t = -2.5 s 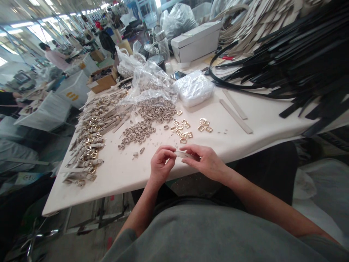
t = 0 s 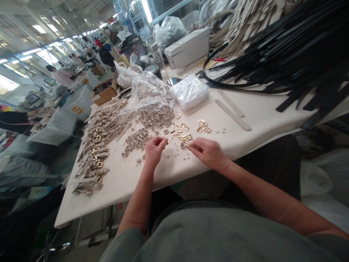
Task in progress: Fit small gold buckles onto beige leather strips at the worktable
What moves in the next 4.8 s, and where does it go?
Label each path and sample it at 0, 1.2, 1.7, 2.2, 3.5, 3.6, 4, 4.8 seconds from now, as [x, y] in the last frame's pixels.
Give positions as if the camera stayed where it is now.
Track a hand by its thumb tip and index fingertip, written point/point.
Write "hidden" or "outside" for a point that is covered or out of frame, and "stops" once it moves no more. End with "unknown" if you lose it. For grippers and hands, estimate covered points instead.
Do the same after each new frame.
beige leather strip: [192, 148] [187, 158] [188, 153] [198, 138] [193, 142] [193, 144] [195, 140] [188, 147]
small beige keeper loop: [166, 141] [185, 159] [190, 153] [199, 139] hidden hidden hidden hidden
left hand: [167, 140]/[166, 143] [189, 162]/[186, 160] [180, 151]/[179, 154] [183, 146]/[184, 143] [188, 145]/[184, 141] [189, 144]/[184, 142] [191, 145]/[187, 144] [178, 141]/[178, 142]
right hand: [189, 147]/[189, 149] [186, 157]/[178, 147] [189, 156]/[195, 161] [198, 140]/[198, 145] [189, 146]/[190, 148] [189, 146]/[190, 147] [192, 144]/[193, 147] [189, 148]/[191, 155]

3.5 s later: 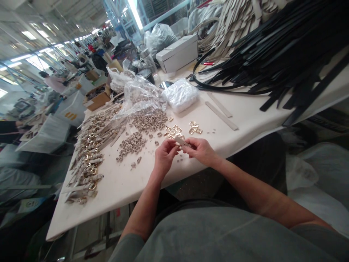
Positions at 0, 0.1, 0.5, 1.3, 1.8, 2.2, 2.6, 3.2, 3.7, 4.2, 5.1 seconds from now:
beige leather strip: [185, 144] [185, 146] [186, 142] [180, 148] [181, 146] [179, 148] [182, 148] [180, 153] stops
small gold buckle: [178, 145] [178, 146] [180, 144] [171, 144] [174, 143] [175, 146] [179, 146] [178, 152] [175, 152] [180, 153] [179, 156]
left hand: [180, 146]/[176, 143] [181, 146]/[177, 144] [182, 147]/[179, 146] [169, 143]/[170, 144] [170, 142]/[170, 144] [172, 142]/[171, 146] [179, 146]/[179, 144] [180, 149]/[177, 150] [175, 147]/[172, 149] [179, 148]/[176, 148] [181, 150]/[176, 149]
right hand: [181, 148]/[182, 150] [181, 148]/[182, 148] [184, 146]/[185, 148] [180, 150]/[183, 156] [180, 147]/[179, 149] [180, 150]/[182, 154] [181, 149]/[183, 155] [180, 154]/[184, 161] [178, 154]/[184, 158] [182, 155]/[186, 160] [179, 155]/[184, 161]

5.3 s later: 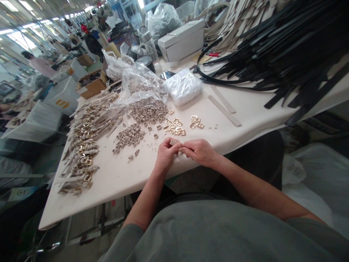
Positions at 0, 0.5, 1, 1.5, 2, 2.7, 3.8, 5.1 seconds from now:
beige leather strip: [178, 146] [179, 146] [176, 142] [177, 142] [181, 148] [180, 153] [176, 122] [178, 128]
small gold buckle: [179, 151] [175, 144] [179, 144] [181, 144] [182, 146] [182, 147] [185, 139] [183, 138]
left hand: [182, 143]/[178, 145] [175, 141]/[173, 141] [179, 142]/[177, 142] [179, 143]/[177, 143] [181, 149]/[180, 142] [181, 152]/[180, 152] [166, 139]/[167, 139] [177, 134]/[172, 137]
right hand: [180, 149]/[184, 155] [182, 149]/[186, 154] [182, 147]/[189, 154] [182, 145]/[184, 150] [183, 149]/[188, 154] [183, 143]/[185, 144] [183, 138]/[181, 139] [180, 139]/[182, 142]

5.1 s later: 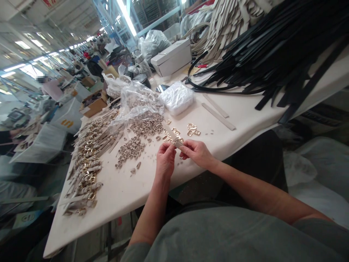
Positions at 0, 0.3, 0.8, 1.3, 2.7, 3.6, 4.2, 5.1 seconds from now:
beige leather strip: [174, 138] [173, 137] [177, 143] [176, 147] [171, 152] [168, 154] [160, 151] [100, 164]
small beige keeper loop: [178, 143] [177, 144] hidden hidden hidden [178, 152] [175, 150] hidden
left hand: [174, 144]/[171, 147] [174, 144]/[172, 146] [182, 150]/[179, 146] [182, 153]/[179, 149] [180, 149]/[180, 146] [178, 153]/[177, 149] [176, 153]/[177, 150] [122, 161]/[119, 159]
right hand: [177, 149]/[180, 151] [177, 148]/[180, 151] [181, 149]/[187, 154] [181, 153]/[182, 156] [182, 150]/[185, 155] [181, 152]/[186, 157] [179, 154]/[179, 155] [182, 150]/[179, 151]

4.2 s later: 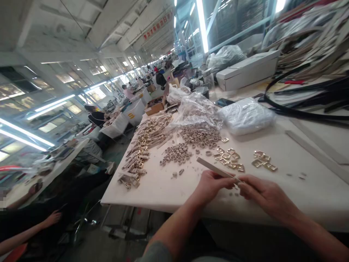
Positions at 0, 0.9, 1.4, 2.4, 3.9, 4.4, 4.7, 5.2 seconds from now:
beige leather strip: [219, 171] [151, 158] stops
beige leather strip: [319, 156] [319, 156] [316, 152] [228, 180] [227, 183] [227, 184] [225, 187] [223, 188]
left hand: [236, 182]/[234, 177] [169, 162]/[166, 159] unknown
right hand: [238, 184]/[235, 184] [243, 181]/[237, 180] [323, 152]/[330, 154] [254, 197]/[257, 203] [228, 183]/[231, 190] [235, 187]/[235, 192] [225, 190]/[222, 184] [222, 187]/[225, 193]

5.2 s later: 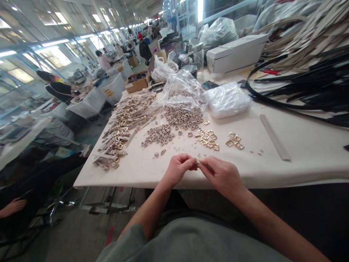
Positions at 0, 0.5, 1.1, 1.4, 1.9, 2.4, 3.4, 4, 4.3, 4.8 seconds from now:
beige leather strip: [201, 164] [201, 166] [210, 160] [212, 160] [212, 163] [210, 166] [212, 158] [208, 160] [209, 160] [208, 166]
small beige keeper loop: hidden hidden [193, 150] [203, 156] [204, 158] [209, 165] [213, 159] [209, 161] [210, 161] [210, 166]
left hand: [196, 158]/[196, 166] [169, 139]/[170, 139] [194, 149]/[191, 146] [205, 155]/[202, 152] [203, 157]/[202, 155] [211, 167]/[206, 163] [196, 163]/[195, 162] [158, 141]/[158, 141] [160, 140]/[160, 140] [193, 145]/[193, 144]
right hand: [200, 163]/[202, 168] [201, 165]/[205, 171] [209, 159]/[210, 163] [212, 158]/[211, 163] [208, 162]/[208, 166] [210, 162]/[204, 150] [211, 158]/[214, 168] [209, 161]/[212, 171] [209, 161]/[213, 170] [210, 167]/[213, 174]

